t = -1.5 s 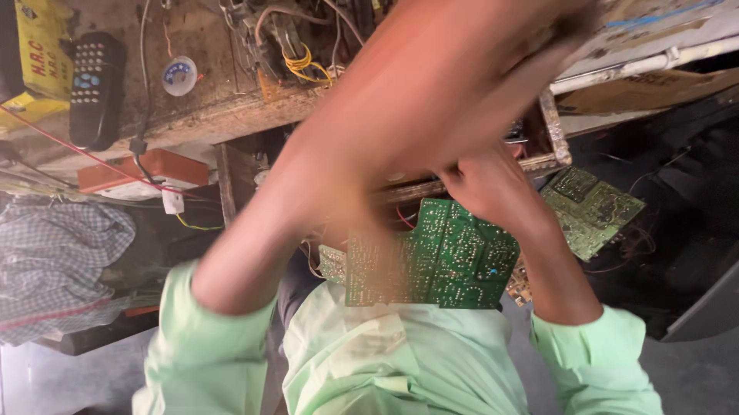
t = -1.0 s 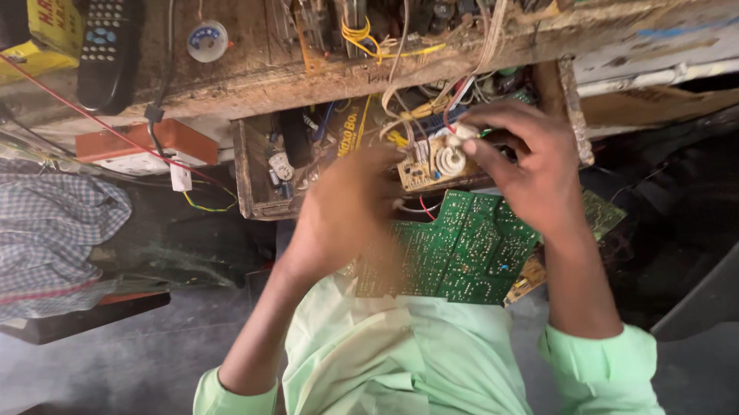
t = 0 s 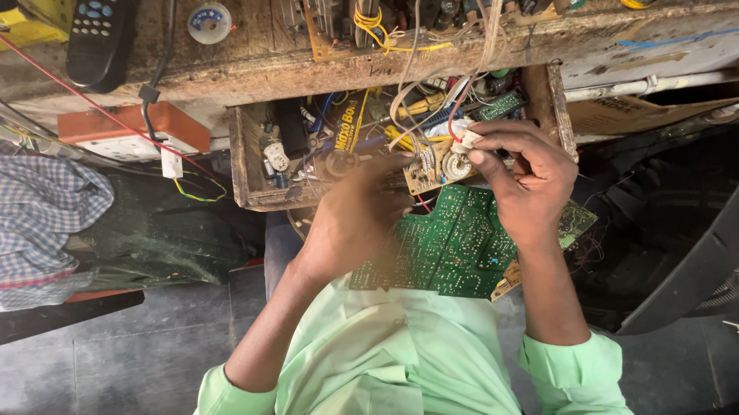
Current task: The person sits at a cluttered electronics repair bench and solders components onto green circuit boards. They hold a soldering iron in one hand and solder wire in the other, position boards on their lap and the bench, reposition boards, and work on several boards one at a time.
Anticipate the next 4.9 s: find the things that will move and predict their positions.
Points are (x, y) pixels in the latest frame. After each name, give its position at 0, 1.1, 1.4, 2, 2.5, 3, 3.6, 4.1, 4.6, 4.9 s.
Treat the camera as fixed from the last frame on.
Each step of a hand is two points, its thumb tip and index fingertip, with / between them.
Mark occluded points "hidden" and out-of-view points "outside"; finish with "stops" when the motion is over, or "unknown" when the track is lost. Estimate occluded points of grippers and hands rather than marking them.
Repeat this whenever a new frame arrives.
small green and tan circuit board: (440, 167) (427, 170) (441, 175) (431, 156) (411, 153) (393, 152) (391, 154) (397, 155) (425, 152) (430, 148)
left hand: (397, 212)/(402, 161) (396, 213)/(400, 196) (401, 174)/(402, 156) (395, 133)/(393, 136) (376, 138)/(373, 135) (359, 138)/(353, 136) (357, 140)/(352, 136) (363, 144)/(357, 140) (385, 144)/(388, 141) (395, 137)/(393, 134)
right hand: (471, 154)/(479, 139) (456, 148)/(464, 138) (466, 141)/(455, 142) (469, 126)/(451, 136) (669, 102)/(647, 114) outside outside outside (691, 125)/(708, 109) (456, 153)/(463, 127)

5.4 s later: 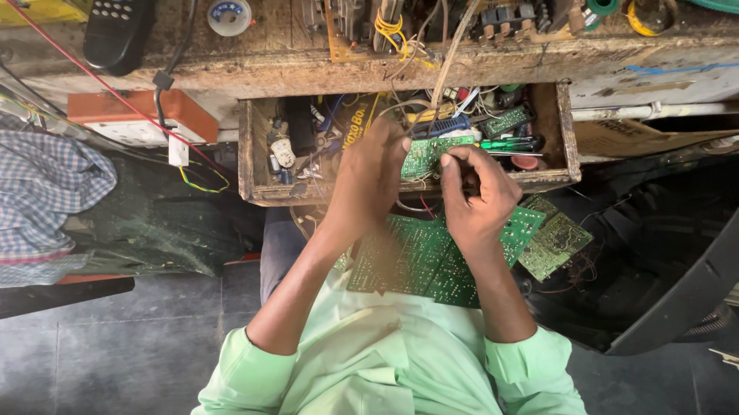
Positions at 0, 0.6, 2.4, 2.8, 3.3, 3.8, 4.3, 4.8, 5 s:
small green and tan circuit board: (432, 156) (429, 157) (419, 162) (431, 163) (444, 180) (425, 188) (423, 191) stops
left hand: (404, 140)/(397, 136) (405, 144)/(400, 139) (407, 188)/(408, 163) (421, 179)/(420, 162) (414, 222)/(433, 193) (388, 234)/(405, 215) (390, 231)/(404, 211) (389, 240)/(403, 206) (388, 238)/(402, 207)

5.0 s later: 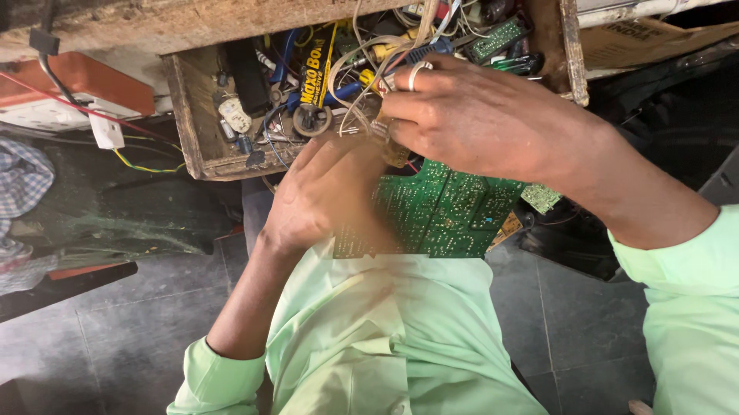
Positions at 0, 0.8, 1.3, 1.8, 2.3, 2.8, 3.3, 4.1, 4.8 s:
small green and tan circuit board: (396, 143) (399, 132) (401, 131) (389, 111) (391, 106) (390, 108) (398, 100) stops
left hand: (370, 200)/(379, 163) (365, 180)/(379, 151) (371, 169)/(381, 136) (366, 118)/(369, 94) (370, 116)/(346, 129) (372, 121)/(372, 108) (378, 117)/(377, 104) stops
right hand: (425, 141)/(422, 134) (409, 134)/(396, 119) (409, 135)/(398, 121) (410, 111)/(406, 85) (404, 90)/(404, 66) outside outside outside outside

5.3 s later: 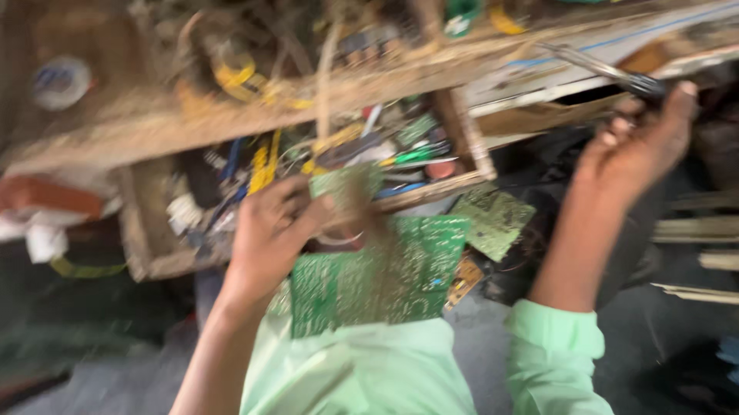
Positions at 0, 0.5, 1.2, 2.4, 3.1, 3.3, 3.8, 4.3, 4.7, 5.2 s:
small green and tan circuit board: (344, 191) (353, 181) (356, 181) (355, 179) (357, 179) (358, 179) (359, 179) (358, 182) (347, 183) (339, 201)
black-handled soldering iron: (629, 81) (450, 195) (434, 195) (428, 198) (433, 195) (430, 196) (430, 194) (490, 179) (565, 32) (571, 139)
green solder wire spool: (460, 18) (460, 18) (460, 18) (460, 18) (460, 18) (460, 18) (460, 18) (460, 18) (460, 18) (473, 125)
left hand: (328, 203)/(326, 195) (334, 198)/(323, 195) (340, 197)/(335, 182) (338, 196)/(338, 180) (339, 197)/(337, 189) (342, 196)/(338, 185) (342, 196)/(339, 181) (336, 199)/(338, 193) (324, 205)/(328, 175) (368, 267)/(335, 201)
right hand: (686, 92)/(654, 93) (502, 187)/(481, 196) (485, 187)/(469, 194) (483, 190)/(465, 197) (488, 188)/(466, 193) (485, 187)/(464, 193) (487, 185)/(464, 196) (548, 184)/(526, 182) (515, 49)/outside (469, 141)/(539, 107)

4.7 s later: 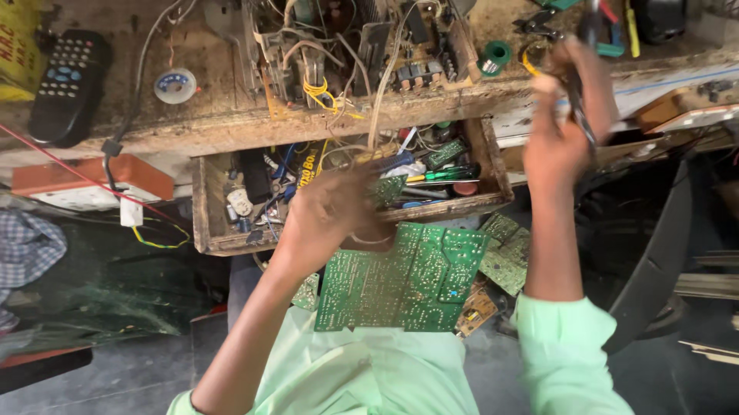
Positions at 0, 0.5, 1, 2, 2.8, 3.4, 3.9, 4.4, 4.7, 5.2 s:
small green and tan circuit board: (382, 191) (377, 202) (377, 202) (393, 199) (398, 201) (390, 192) (381, 196) stops
black-handled soldering iron: (581, 75) (587, 158) (473, 235) (479, 155) (510, 157) (494, 212) (485, 210) stops
green solder wire spool: (494, 58) (499, 146) (395, 280) (359, 242) (338, 220) (349, 215) (343, 214) stops
left hand: (360, 209)/(366, 183) (397, 262)/(374, 201) (405, 297)/(398, 260) (355, 239)/(363, 203) (361, 208)/(364, 184) (373, 205)/(368, 199) (368, 206)/(361, 196) (370, 207)/(358, 203) stops
right hand: (539, 88)/(581, 50) (494, 162)/(559, 136) (412, 284)/(458, 275) (414, 196)/(451, 168) (477, 198)/(504, 180) (537, 228)/(526, 213) (526, 217)/(512, 213) (519, 213)/(503, 211) (518, 215)/(503, 210) (521, 214)/(507, 206)

